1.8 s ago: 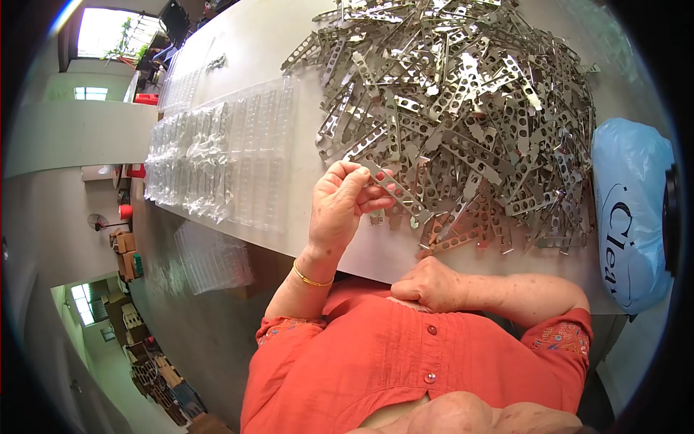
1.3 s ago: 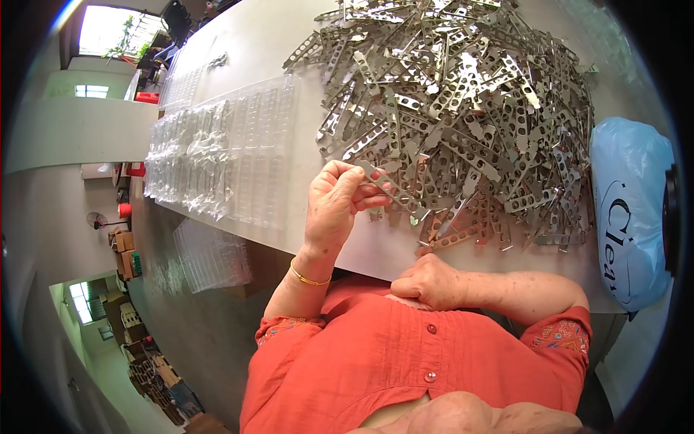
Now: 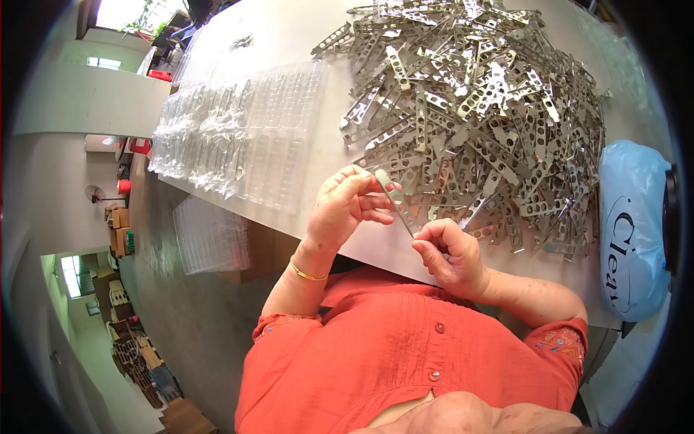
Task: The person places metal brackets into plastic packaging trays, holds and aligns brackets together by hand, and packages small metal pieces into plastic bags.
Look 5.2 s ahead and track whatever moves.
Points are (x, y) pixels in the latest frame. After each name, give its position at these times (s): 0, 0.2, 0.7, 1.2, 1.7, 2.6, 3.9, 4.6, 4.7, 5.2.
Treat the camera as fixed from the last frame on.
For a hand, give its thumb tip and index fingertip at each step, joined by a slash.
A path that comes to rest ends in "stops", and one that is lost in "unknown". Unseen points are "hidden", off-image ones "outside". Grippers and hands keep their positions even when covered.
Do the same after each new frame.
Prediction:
perforated metal bracket: (396, 203) (396, 203) (406, 244) (416, 260) (415, 262) (415, 261) (420, 251) (434, 211) (439, 201) (452, 181)
perforated metal bracket: hidden hidden hidden hidden hidden (399, 172) (400, 178) (406, 174) (408, 174) (421, 168)
left hand: (365, 174)/(373, 181) (370, 175)/(377, 181) (395, 222)/(396, 213) (404, 213)/(404, 205) (386, 174)/(390, 166) (387, 179)/(380, 179) (391, 171)/(395, 173) (397, 167)/(402, 171) (398, 167)/(404, 172) (412, 161)/(420, 168)
right hand: (418, 247)/(423, 239) (418, 248)/(423, 240) (415, 263)/(425, 245) (412, 268)/(418, 259) (411, 273)/(417, 263) (411, 274)/(421, 267) (415, 264)/(418, 257) (434, 222)/(436, 220) (440, 210)/(442, 208) (454, 181)/(456, 180)

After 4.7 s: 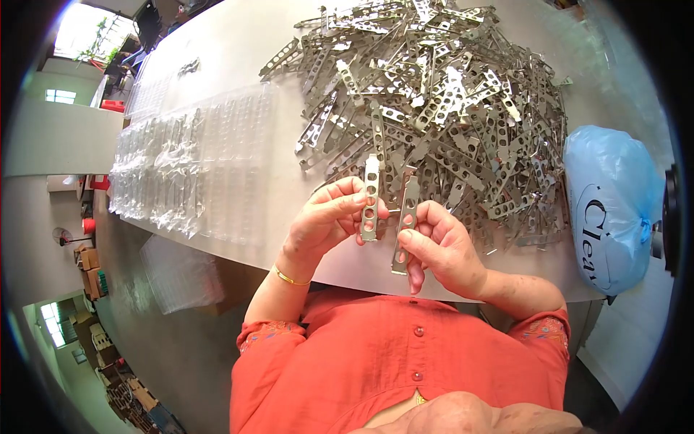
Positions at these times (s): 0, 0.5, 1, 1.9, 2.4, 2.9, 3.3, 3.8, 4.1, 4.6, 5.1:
perforated metal bracket: (407, 224) (417, 202) (408, 196) (402, 193) (395, 195) (396, 195) (397, 195) (397, 195) (402, 193) (388, 197) (397, 202)
perforated metal bracket: (371, 199) (385, 191) (372, 187) (370, 188) (378, 192) (383, 192) (381, 192) (382, 193) stops
left hand: (360, 193)/(367, 197) (374, 186)/(383, 191) (360, 182)/(369, 189) (365, 185)/(367, 180) (370, 190)/(372, 183) (375, 192)/(379, 184) (374, 191)/(378, 186) (375, 193)/(378, 187) (373, 192)/(377, 185) (377, 200)/(382, 193) (380, 204)/(386, 198)
right hand: (409, 233)/(410, 230) (420, 202)/(421, 199) (411, 192)/(414, 186) (406, 190)/(409, 185) (395, 193)/(399, 190) (398, 198)/(401, 194) (399, 198)/(401, 194) (398, 200)/(400, 195) (404, 196)/(403, 188) (403, 196)/(402, 184) (401, 202)/(406, 200)

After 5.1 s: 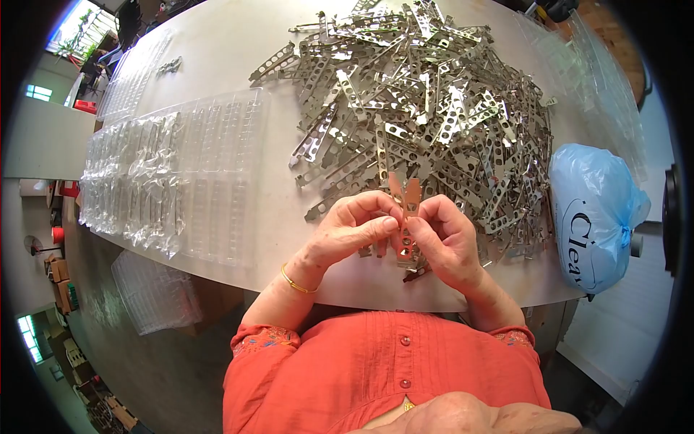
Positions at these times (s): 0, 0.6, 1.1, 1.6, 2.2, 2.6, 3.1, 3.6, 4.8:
left hand: (394, 225)/(399, 219) (394, 214)/(388, 171) (398, 219)/(394, 178) (398, 221)/(395, 181) (399, 223)/(394, 181) (398, 223)/(395, 181) (397, 221)/(396, 183) (390, 218)/(378, 210) (400, 228)/(394, 216)
right hand: (415, 223)/(419, 221) (423, 214)/(428, 217) (419, 216)/(424, 219) (418, 216)/(424, 220) (416, 217)/(423, 221) (416, 219)/(423, 222) (418, 218)/(424, 220) (429, 211)/(432, 215) (412, 222)/(416, 226)

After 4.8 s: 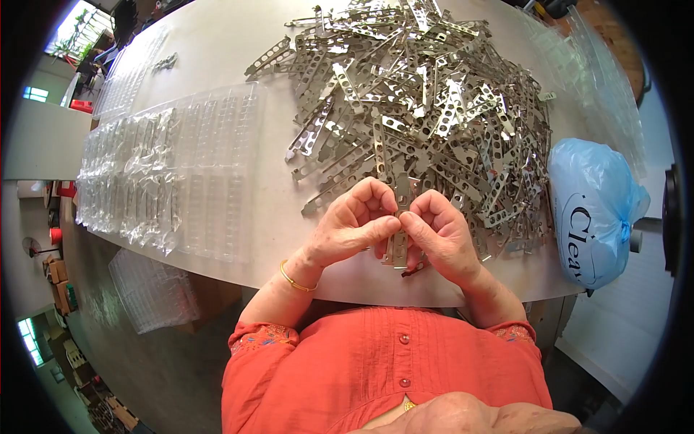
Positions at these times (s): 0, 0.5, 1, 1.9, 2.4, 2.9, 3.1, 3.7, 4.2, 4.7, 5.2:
perforated metal bracket: (401, 221) (404, 227) (414, 227) (405, 213) (409, 217) (397, 225) (401, 224) (395, 229) (395, 234) (394, 240) (389, 238)
perforated metal bracket: (399, 221) (401, 225) (406, 221) (402, 213) (407, 217) (395, 225) (399, 225) (393, 229) (393, 234) (392, 241) (387, 239)
left hand: (398, 221)/(392, 210) (403, 236)/(396, 216) (406, 240)/(404, 223) (404, 222)/(411, 223) (405, 226)/(411, 231) (401, 227)/(405, 235) (399, 223)/(400, 234) (397, 222)/(397, 233) (399, 227)/(401, 234) (401, 232)/(403, 239) (394, 227)/(396, 237)
right hand: (410, 215)/(414, 219) (414, 214)/(416, 204) (425, 215)/(427, 203) (419, 212)/(429, 172) (418, 216)/(428, 178) (423, 227)/(442, 183) (459, 225)/(477, 198) (650, 226)/(649, 222) (630, 209)/(630, 202) (630, 220)/(633, 215) unknown

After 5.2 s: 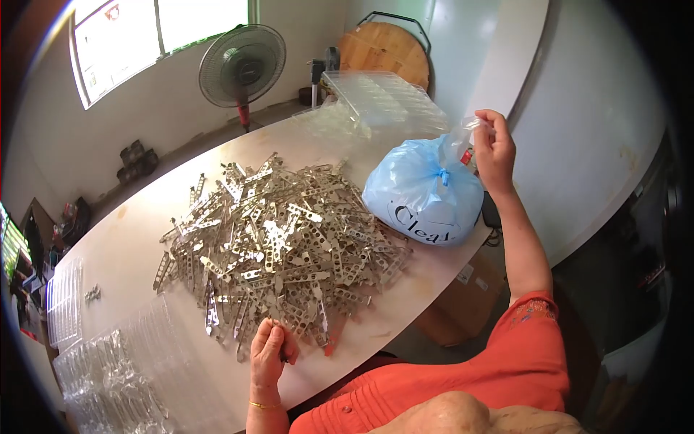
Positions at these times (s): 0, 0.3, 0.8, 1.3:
perforated metal bracket: (280, 334) (275, 337) (259, 328) (251, 321)
perforated metal bracket: (279, 335) (275, 338) (259, 329) (251, 323)
small clear plastic bag: (463, 136) (356, 217) (277, 288) (269, 279)
left hand: (276, 326)/(284, 332) (275, 326)/(287, 320) (254, 324)/(268, 324) (250, 320)/(262, 320)
right hand: (479, 128)/(477, 120) (391, 179)/(384, 169) (297, 265)/(287, 259) (298, 253)/(295, 239)

